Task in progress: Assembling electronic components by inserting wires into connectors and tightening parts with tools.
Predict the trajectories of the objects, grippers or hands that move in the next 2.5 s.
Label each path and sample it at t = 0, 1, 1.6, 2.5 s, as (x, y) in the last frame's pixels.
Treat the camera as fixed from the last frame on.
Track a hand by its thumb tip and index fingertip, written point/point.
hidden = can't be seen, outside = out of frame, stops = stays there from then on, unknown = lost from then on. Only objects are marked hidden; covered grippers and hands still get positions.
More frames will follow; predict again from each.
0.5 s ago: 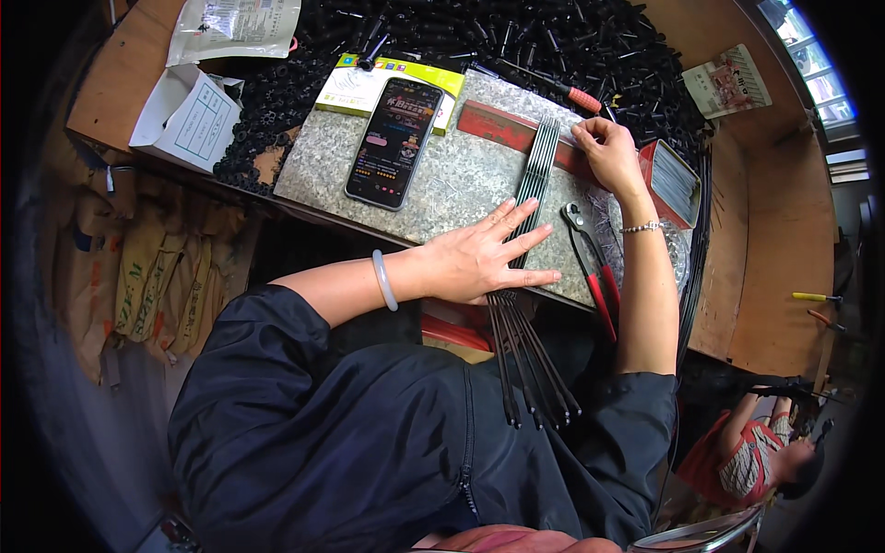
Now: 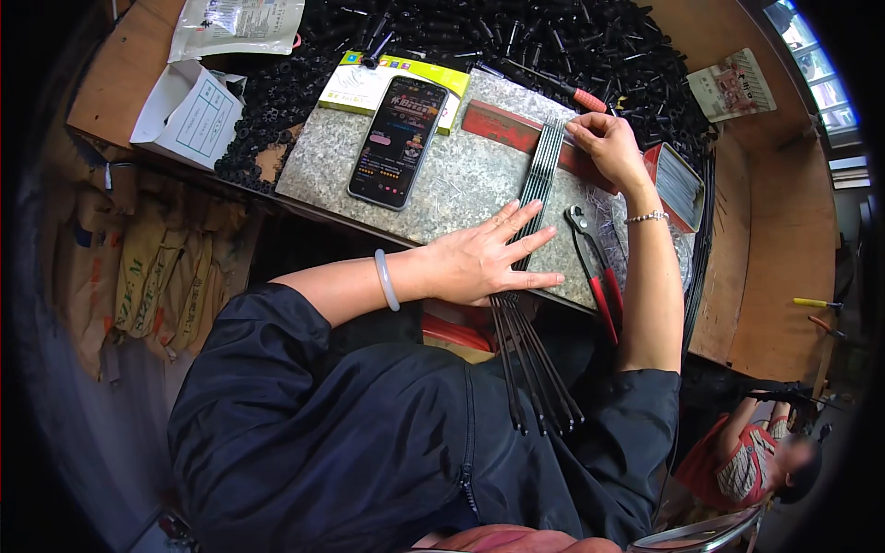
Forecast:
bundle of black metal ribs: (517, 264) (519, 261) (539, 272) (547, 272)
left hand: (495, 284)/(565, 280) (489, 293)/(567, 281) (549, 391)/(608, 346) (558, 381)/(577, 361)
right hand: (570, 128)/(572, 130) (609, 103)/(612, 101) (699, 175)/(702, 174) (667, 338)/(677, 339)

